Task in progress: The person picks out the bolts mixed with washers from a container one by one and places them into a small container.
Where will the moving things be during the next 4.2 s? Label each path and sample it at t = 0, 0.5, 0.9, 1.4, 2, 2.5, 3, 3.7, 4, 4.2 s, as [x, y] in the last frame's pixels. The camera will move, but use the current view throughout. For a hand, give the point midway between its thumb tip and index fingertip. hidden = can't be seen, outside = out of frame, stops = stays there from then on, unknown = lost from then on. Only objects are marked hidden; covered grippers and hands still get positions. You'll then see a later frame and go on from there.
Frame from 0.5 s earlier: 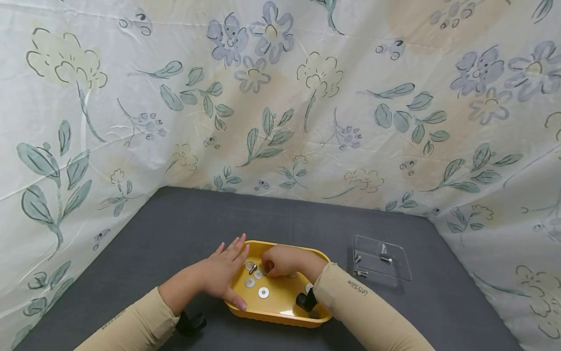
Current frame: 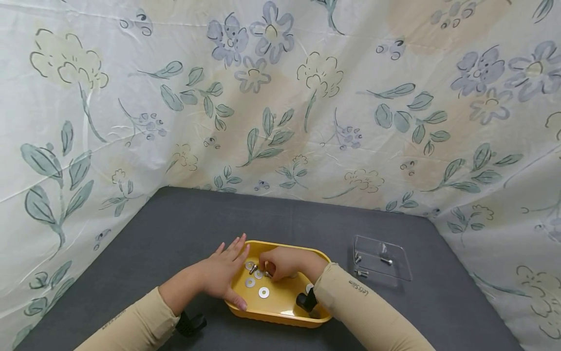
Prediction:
short silver bolt: [266, 273] [268, 273] [269, 268] [279, 253] [308, 237] [336, 234] [357, 236] [378, 245] [381, 247] [382, 247]
right hand: [269, 277] [270, 279] [272, 274] [282, 258] [310, 242] [337, 239] [361, 240] [381, 248] stops

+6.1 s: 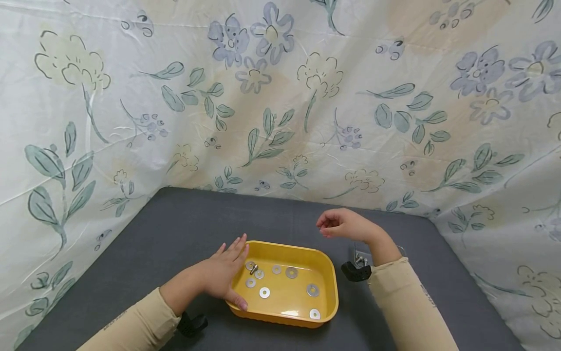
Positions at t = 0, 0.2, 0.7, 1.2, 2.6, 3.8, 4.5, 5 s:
short silver bolt: [253, 270] [253, 270] [253, 270] [253, 270] [261, 269] [271, 255] [302, 236] [327, 226]
right hand: [321, 233] [307, 236] [279, 250] [264, 265] [261, 274] [273, 261] [303, 240] [327, 230]

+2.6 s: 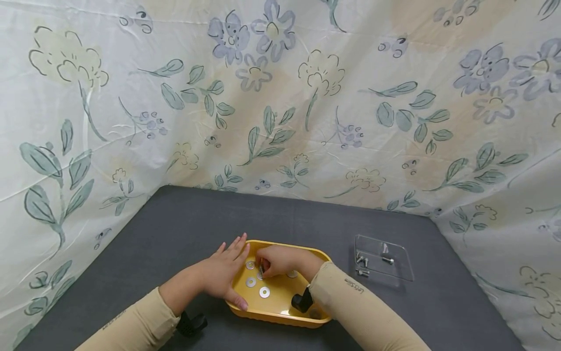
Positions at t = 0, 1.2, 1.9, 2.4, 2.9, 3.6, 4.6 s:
short silver bolt: [261, 269] [272, 255] [302, 236] [328, 226] [346, 224] [366, 230] [379, 242]
right hand: [261, 274] [273, 261] [304, 240] [328, 230] [348, 228] [369, 232] [381, 243]

